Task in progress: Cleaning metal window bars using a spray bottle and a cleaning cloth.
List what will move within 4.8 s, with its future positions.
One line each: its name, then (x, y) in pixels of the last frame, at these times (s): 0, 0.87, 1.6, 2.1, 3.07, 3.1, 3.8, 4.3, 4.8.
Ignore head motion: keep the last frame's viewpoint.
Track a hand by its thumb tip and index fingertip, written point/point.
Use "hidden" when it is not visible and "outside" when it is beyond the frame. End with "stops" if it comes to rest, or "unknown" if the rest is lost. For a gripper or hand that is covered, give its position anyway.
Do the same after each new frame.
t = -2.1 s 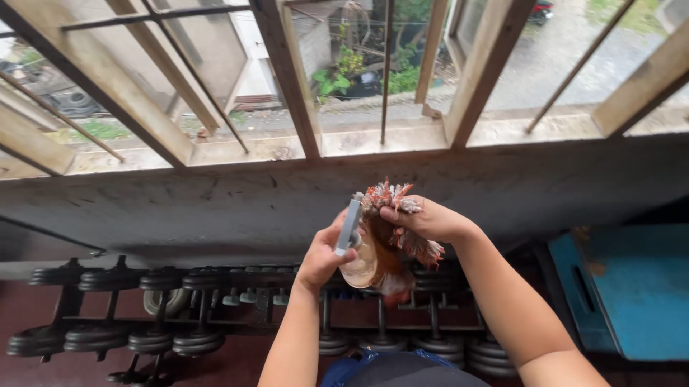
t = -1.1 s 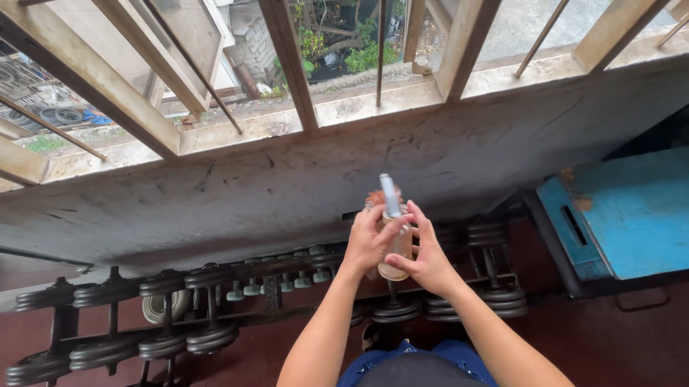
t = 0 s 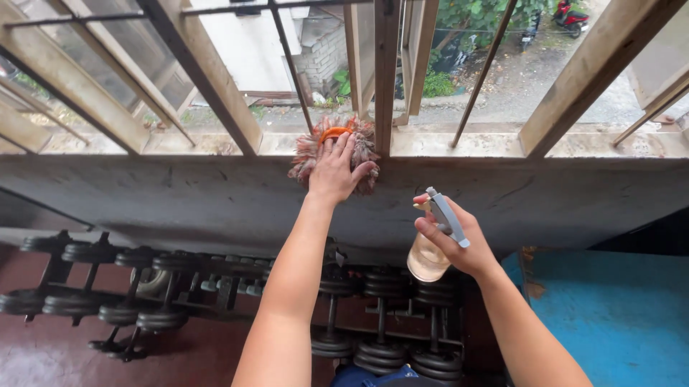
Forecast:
clear spray bottle with grey trigger: (434, 242) (406, 174) (421, 189) (422, 187) (416, 184) stops
shaggy orange and white cleaning cloth: (334, 153) (342, 139) (341, 144) (338, 139) (361, 66) (362, 63) outside (366, 63) (354, 108)
left hand: (372, 168)/(352, 139) (371, 147)/(375, 128) (367, 137)/(355, 118) (335, 115)/(340, 127) (378, 68)/(365, 43) (375, 68)/(364, 44) outside (374, 39)/(372, 42) (369, 94)/(364, 104)
right hand: (415, 223)/(416, 202) (396, 162)/(390, 140) (402, 183)/(400, 161) (402, 180)/(400, 155) (392, 177)/(397, 157) (391, 177)/(396, 156) (391, 178)/(394, 161) (391, 177)/(395, 158) (391, 176)/(396, 155)

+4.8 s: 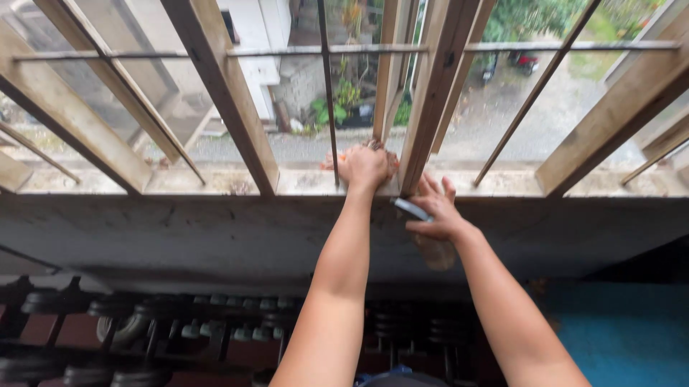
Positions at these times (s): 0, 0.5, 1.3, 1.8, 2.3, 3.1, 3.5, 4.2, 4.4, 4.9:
shaggy orange and white cleaning cloth: (364, 161) (381, 85) (397, 3) (402, 4) outside (386, 114) (367, 195) (354, 184) (349, 181) (368, 176)
left hand: (380, 149)/(372, 156) (393, 75)/(392, 47) outside outside outside (406, 105)/(395, 90) (386, 210)/(390, 193) (388, 186)/(394, 181) (388, 174)/(397, 167) (381, 166)/(388, 154)
right hand: (406, 228)/(408, 206) (409, 230)/(409, 209) (415, 231)/(414, 211) (419, 226)/(414, 211) (420, 223)/(415, 209) (415, 231)/(414, 209) (408, 234)/(411, 210) (403, 235)/(404, 212) (404, 236)/(405, 211) (399, 239)/(399, 214)

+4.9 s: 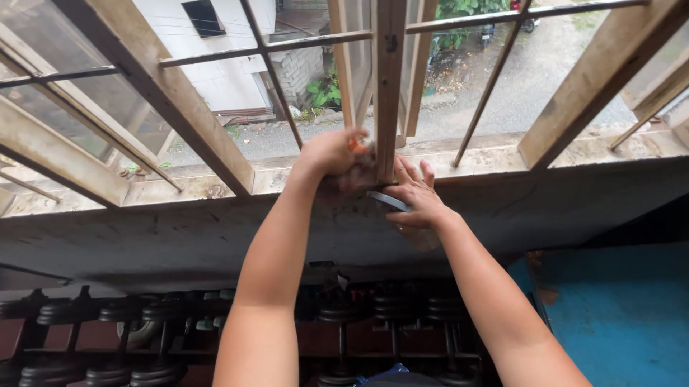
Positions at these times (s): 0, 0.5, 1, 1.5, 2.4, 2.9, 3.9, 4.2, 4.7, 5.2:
clear spray bottle with grey trigger: (411, 220) (411, 222) (409, 222) (413, 228) (442, 275) (515, 340) (495, 348) (559, 278) (567, 223) (562, 233)
shaggy orange and white cleaning cloth: (349, 161) (337, 154) (338, 152) (339, 161) (403, 222) (405, 196) (388, 200) (419, 188) (456, 182) (490, 174)
left hand: (360, 150)/(366, 136) (365, 144)/(355, 147) (361, 145)/(359, 148) (371, 161)/(372, 157) (398, 222)/(414, 204) (419, 193)/(398, 167) (402, 198)/(379, 178) (436, 189)/(414, 158) (481, 174)/(471, 158) (510, 176)/(503, 173)
right hand: (386, 222)/(384, 196) (384, 220)/(385, 196) (385, 219)/(385, 195) (388, 224)/(387, 199) (431, 263)/(426, 242) (496, 324)/(486, 294) (486, 330)/(474, 304) (546, 261)/(538, 232) (548, 217)/(552, 162) (540, 217)/(551, 163)

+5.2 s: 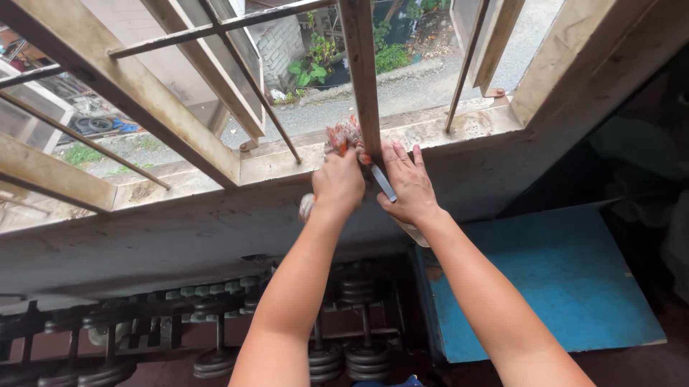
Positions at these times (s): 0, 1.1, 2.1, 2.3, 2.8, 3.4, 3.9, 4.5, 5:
clear spray bottle with grey trigger: (398, 210) (403, 213) (362, 217) (346, 213) (347, 213) (353, 212) (363, 213) (417, 263) (499, 265)
shaggy orange and white cleaning cloth: (339, 159) (326, 156) (207, 87) (217, 77) (242, 95) (231, 83) (239, 89) (373, 237) (437, 251)
left hand: (355, 160)/(354, 157) (343, 144)/(341, 153) (223, 85)/(195, 75) (230, 76)/(212, 69) (269, 89)/(235, 78) (260, 75)/(219, 63) (263, 76)/(227, 56) (346, 219)/(352, 209) (400, 232)/(437, 235)
right hand: (382, 197)/(383, 145) (382, 197)/(383, 144) (354, 193)/(363, 137) (329, 194)/(311, 144) (329, 198)/(312, 154) (333, 198)/(315, 153) (345, 194)/(334, 148) (403, 243)/(421, 220) (491, 259)/(527, 240)

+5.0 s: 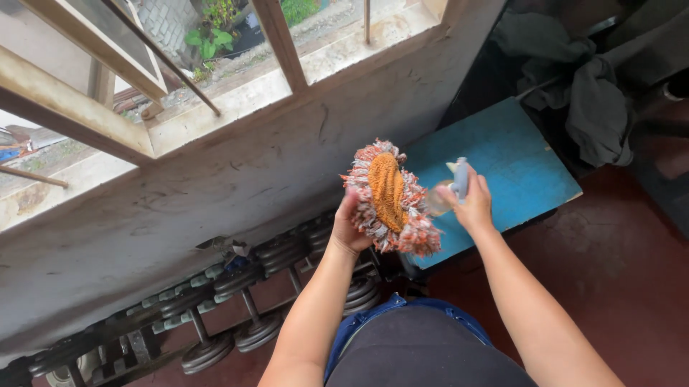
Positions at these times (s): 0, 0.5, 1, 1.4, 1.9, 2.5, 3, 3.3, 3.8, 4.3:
clear spray bottle with grey trigger: (445, 193) (409, 179) stops
shaggy orange and white cleaning cloth: (388, 198) (324, 154) (171, 119) (66, 16) (112, 32) (147, 55) (193, 82) (162, 66) (197, 81) outside
left hand: (348, 190)/(383, 182) (307, 169)/(327, 148) (10, 129)/outside (36, 62)/outside (38, 73)/(9, 57) (40, 68)/(13, 55) (44, 63)/(15, 54) (40, 59)/(11, 52) (43, 62)/(14, 51) (32, 64)/(10, 48)
right hand: (437, 189)/(462, 162) (355, 191)/(357, 175) (205, 73)/(192, 79) (63, 52)/(66, 33) (95, 47)/(84, 11) (136, 46)/(132, 47) (174, 104)/(200, 100) (149, 74)/(152, 70) (170, 90)/(192, 94) outside

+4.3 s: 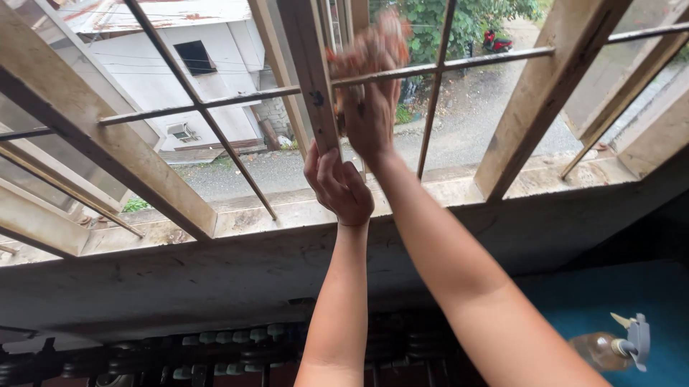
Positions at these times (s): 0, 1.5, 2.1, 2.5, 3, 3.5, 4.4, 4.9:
shaggy orange and white cleaning cloth: (371, 62) outside outside outside (363, 23) (410, 219) (488, 126) (487, 125)
left hand: (341, 165)/(333, 152) (342, 116)/(335, 102) (335, 109)/(334, 102) (345, 105)/(338, 103) (304, 155)/(314, 139) (380, 192)/(379, 174) (524, 133)/(533, 130) (534, 135)/(521, 108)
right hand: (348, 81)/(357, 48) outside outside outside outside (528, 155)/(522, 120) (515, 210)/(509, 194) (483, 233)/(487, 205)

